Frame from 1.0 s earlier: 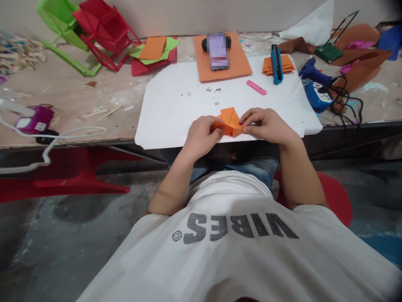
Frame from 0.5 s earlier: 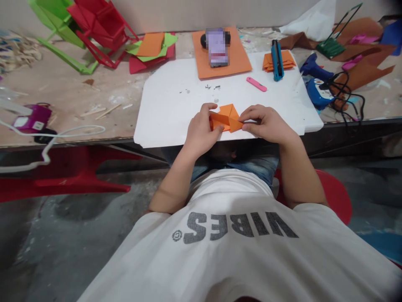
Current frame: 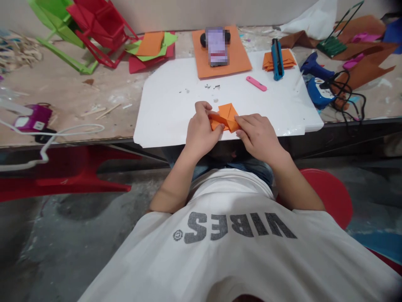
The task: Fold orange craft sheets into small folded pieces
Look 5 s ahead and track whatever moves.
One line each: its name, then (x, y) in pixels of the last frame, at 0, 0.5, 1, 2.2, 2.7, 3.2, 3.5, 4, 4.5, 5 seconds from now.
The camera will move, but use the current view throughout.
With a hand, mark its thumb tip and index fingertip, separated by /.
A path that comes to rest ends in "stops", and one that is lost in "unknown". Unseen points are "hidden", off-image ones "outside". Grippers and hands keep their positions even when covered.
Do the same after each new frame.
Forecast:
left hand: (218, 126)/(214, 109) (219, 126)/(222, 127) (228, 145)/(230, 133) (221, 143)/(219, 135) (218, 135)/(219, 132) (219, 136)/(220, 137) (219, 136)/(223, 134) (227, 144)/(223, 134) (235, 152)/(232, 132) (228, 143)/(221, 139)
right hand: (236, 131)/(231, 119) (227, 144)/(233, 116) (224, 148)/(233, 117) (228, 144)/(234, 115) (225, 144)/(235, 116) (226, 145)/(235, 116) (226, 145)/(234, 116) (227, 145)/(234, 116) (231, 144)/(234, 116) (228, 143)/(234, 116)

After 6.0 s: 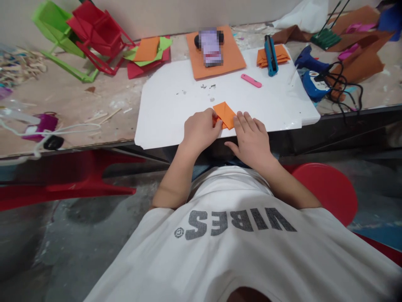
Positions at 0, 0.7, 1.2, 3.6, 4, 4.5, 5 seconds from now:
folded orange craft sheet: (224, 115) (225, 114) (223, 110) (224, 81) (223, 79) (220, 77) (222, 81)
left hand: (217, 121)/(215, 121) (225, 130)/(229, 118) (232, 149)/(224, 116) unknown
right hand: (228, 141)/(232, 116) (230, 139)/(233, 118) (226, 141)/(222, 116) (223, 52)/(230, 66) (221, 48)/(229, 64) (219, 55)/(230, 67) (220, 57)/(229, 65)

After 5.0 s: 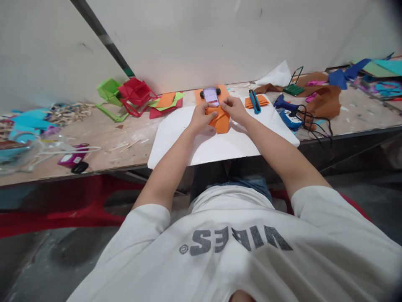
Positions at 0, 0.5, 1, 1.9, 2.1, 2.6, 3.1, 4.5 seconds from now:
folded orange craft sheet: (219, 118) (221, 119) (222, 117) (219, 110) (219, 108) (221, 110) (218, 115) (216, 115)

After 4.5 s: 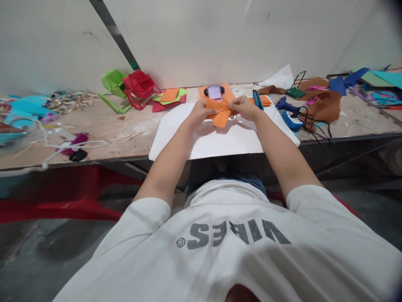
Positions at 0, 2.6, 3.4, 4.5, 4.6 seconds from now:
folded orange craft sheet: (219, 112) (221, 105) stops
left hand: (216, 113)/(218, 108) (222, 105)/(214, 96) (218, 104)/(212, 104) (221, 108)/(212, 103) (221, 106)/(212, 96)
right hand: (223, 106)/(230, 110) (218, 105)/(227, 101) (218, 103)/(228, 102) (221, 106)/(228, 102) (220, 105)/(228, 95)

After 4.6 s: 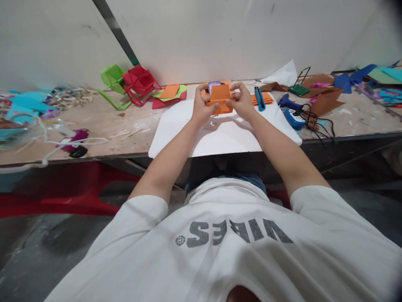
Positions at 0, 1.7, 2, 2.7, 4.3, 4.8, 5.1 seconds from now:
folded orange craft sheet: (220, 99) (222, 107) (221, 105) stops
left hand: (222, 103)/(212, 92) (218, 108)/(220, 107) (215, 107)/(217, 107) (223, 105)/(221, 99) (216, 101)/(210, 100) (219, 97)/(216, 101) (219, 99)/(217, 101)
right hand: (221, 102)/(229, 92) (221, 106)/(224, 104) (223, 108)/(227, 105) (221, 95)/(221, 101) (221, 99)/(225, 98) (221, 101)/(219, 97) (219, 101)/(221, 98)

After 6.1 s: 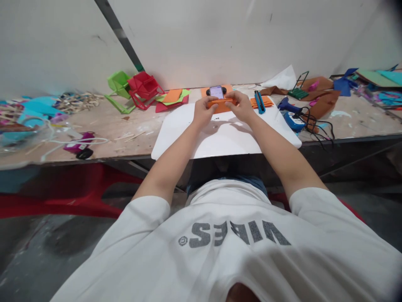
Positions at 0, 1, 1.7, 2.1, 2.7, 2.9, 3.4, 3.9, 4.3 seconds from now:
left hand: (220, 104)/(217, 99) (217, 101)/(215, 105) (217, 107)/(216, 110) (215, 104)/(211, 108) (218, 102)/(212, 105) (221, 104)/(214, 102) (215, 105)/(214, 103) (218, 99)/(212, 97) (217, 98)/(214, 103)

